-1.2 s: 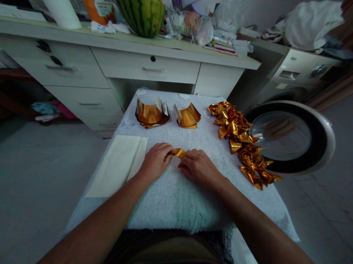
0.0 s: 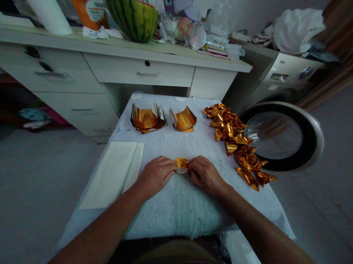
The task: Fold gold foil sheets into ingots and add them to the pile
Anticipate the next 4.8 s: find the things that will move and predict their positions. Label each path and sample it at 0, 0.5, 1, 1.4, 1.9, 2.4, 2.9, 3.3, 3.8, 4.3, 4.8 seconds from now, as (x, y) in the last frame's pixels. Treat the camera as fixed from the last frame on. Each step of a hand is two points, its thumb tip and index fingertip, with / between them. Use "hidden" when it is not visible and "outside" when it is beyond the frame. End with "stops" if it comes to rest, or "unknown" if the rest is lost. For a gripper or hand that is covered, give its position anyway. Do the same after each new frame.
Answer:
left hand: (174, 171)/(177, 173) (173, 170)/(175, 170) (173, 166)/(172, 170) (172, 165)/(170, 169) (171, 165)/(167, 170) (169, 164)/(169, 165) (172, 166)/(171, 165) (176, 163)/(177, 161) (176, 162)/(176, 169) (177, 163)/(175, 169) (182, 168)/(176, 172)
right hand: (193, 171)/(188, 173) (188, 170)/(185, 171) (190, 168)/(188, 169) (188, 166)/(189, 169) (186, 164)/(191, 169) (186, 163)/(192, 168) (187, 164)/(185, 159) (185, 163)/(186, 167) (185, 162)/(187, 170) (185, 162)/(188, 172) (183, 166)/(183, 171)

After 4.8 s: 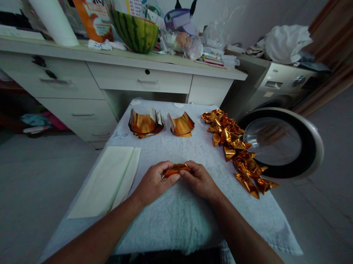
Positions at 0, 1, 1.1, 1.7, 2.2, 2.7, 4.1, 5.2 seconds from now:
folded gold foil ingot: (177, 169) (177, 169) (176, 168) (179, 166) (180, 166) (179, 165) (174, 166) (178, 161)
left hand: (178, 174)/(173, 178) (171, 166)/(165, 180) (170, 164)/(167, 178) (173, 166)/(170, 176) (173, 166)/(170, 176) (172, 164)/(168, 175) (167, 164)/(169, 162) (172, 167)/(172, 161)
right hand: (180, 172)/(180, 177) (183, 167)/(185, 175) (183, 166)/(186, 175) (178, 175)/(182, 165) (183, 171)/(187, 158) (187, 167)/(189, 163) (184, 169)/(186, 166) (188, 164)/(190, 162)

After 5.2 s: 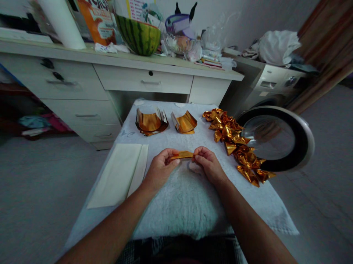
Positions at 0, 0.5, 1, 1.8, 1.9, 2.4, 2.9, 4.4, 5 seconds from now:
folded gold foil ingot: (184, 155) (184, 155) (184, 154) (183, 155) (184, 154) (183, 155) (184, 155) (183, 162) (184, 162)
left hand: (180, 161)/(179, 155) (179, 158)/(178, 155) (178, 158)/(178, 154) (178, 158)/(178, 155) (178, 158)/(178, 154) (178, 160)/(178, 154) (177, 158)/(178, 156) (172, 164)/(179, 161) (176, 165)/(182, 165)

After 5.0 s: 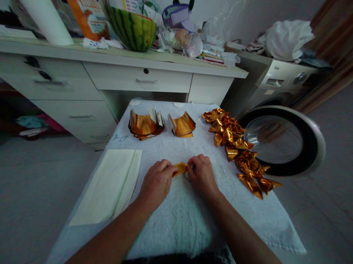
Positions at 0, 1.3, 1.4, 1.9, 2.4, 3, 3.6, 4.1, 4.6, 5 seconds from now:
folded gold foil ingot: (180, 169) (177, 169) (177, 168) (180, 168) (181, 168) (178, 165) (176, 159) (178, 161) (176, 163) (175, 164)
left hand: (172, 172)/(179, 172) (169, 175)/(176, 171) (169, 176)/(176, 171) (168, 176)/(176, 172) (174, 178)/(176, 173) (173, 169)/(175, 167) (171, 162)/(172, 159) (171, 161)/(174, 159) (167, 160)/(172, 159) (167, 159)/(171, 159)
right hand: (190, 166)/(188, 166) (180, 169)/(184, 166) (180, 169)/(185, 165) (190, 166)/(194, 162) (194, 166)/(192, 163) (188, 167)/(187, 166) (186, 162)/(185, 162) (187, 164)/(185, 163) (185, 163)/(184, 164) (183, 165)/(182, 166)

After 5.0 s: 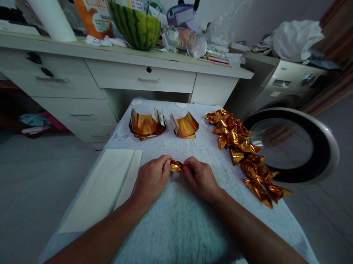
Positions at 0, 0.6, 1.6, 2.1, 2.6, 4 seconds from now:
folded gold foil ingot: (176, 166) (179, 166) (179, 166) (179, 166) (180, 166) (194, 143)
left hand: (168, 161)/(172, 161) (171, 162)/(176, 163) (173, 163)/(178, 164) (172, 165)/(176, 163) (170, 163)/(174, 162) (173, 162)/(171, 154)
right hand: (185, 168)/(184, 169) (187, 164)/(185, 165) (186, 165)/(185, 165) (187, 166)/(184, 166) (189, 165)/(187, 161) (204, 153)/(198, 150)

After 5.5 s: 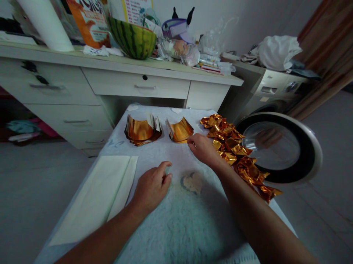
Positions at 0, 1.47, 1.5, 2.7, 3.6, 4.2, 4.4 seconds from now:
gold foil sheet: (180, 131) (180, 129) (180, 129) (181, 154) (185, 178) (184, 169) (184, 168)
left hand: (169, 175)/(171, 167) (169, 176)/(172, 169) (168, 176)/(172, 169) (172, 175)/(173, 161) (167, 165)/(162, 151) (168, 166)/(170, 165) (173, 172)/(175, 166)
right hand: (191, 144)/(187, 147) (178, 141)/(177, 144) (179, 141)/(178, 144) (206, 156)/(201, 154) (189, 159)/(189, 159) (193, 155)/(195, 156) (193, 154)/(195, 156)

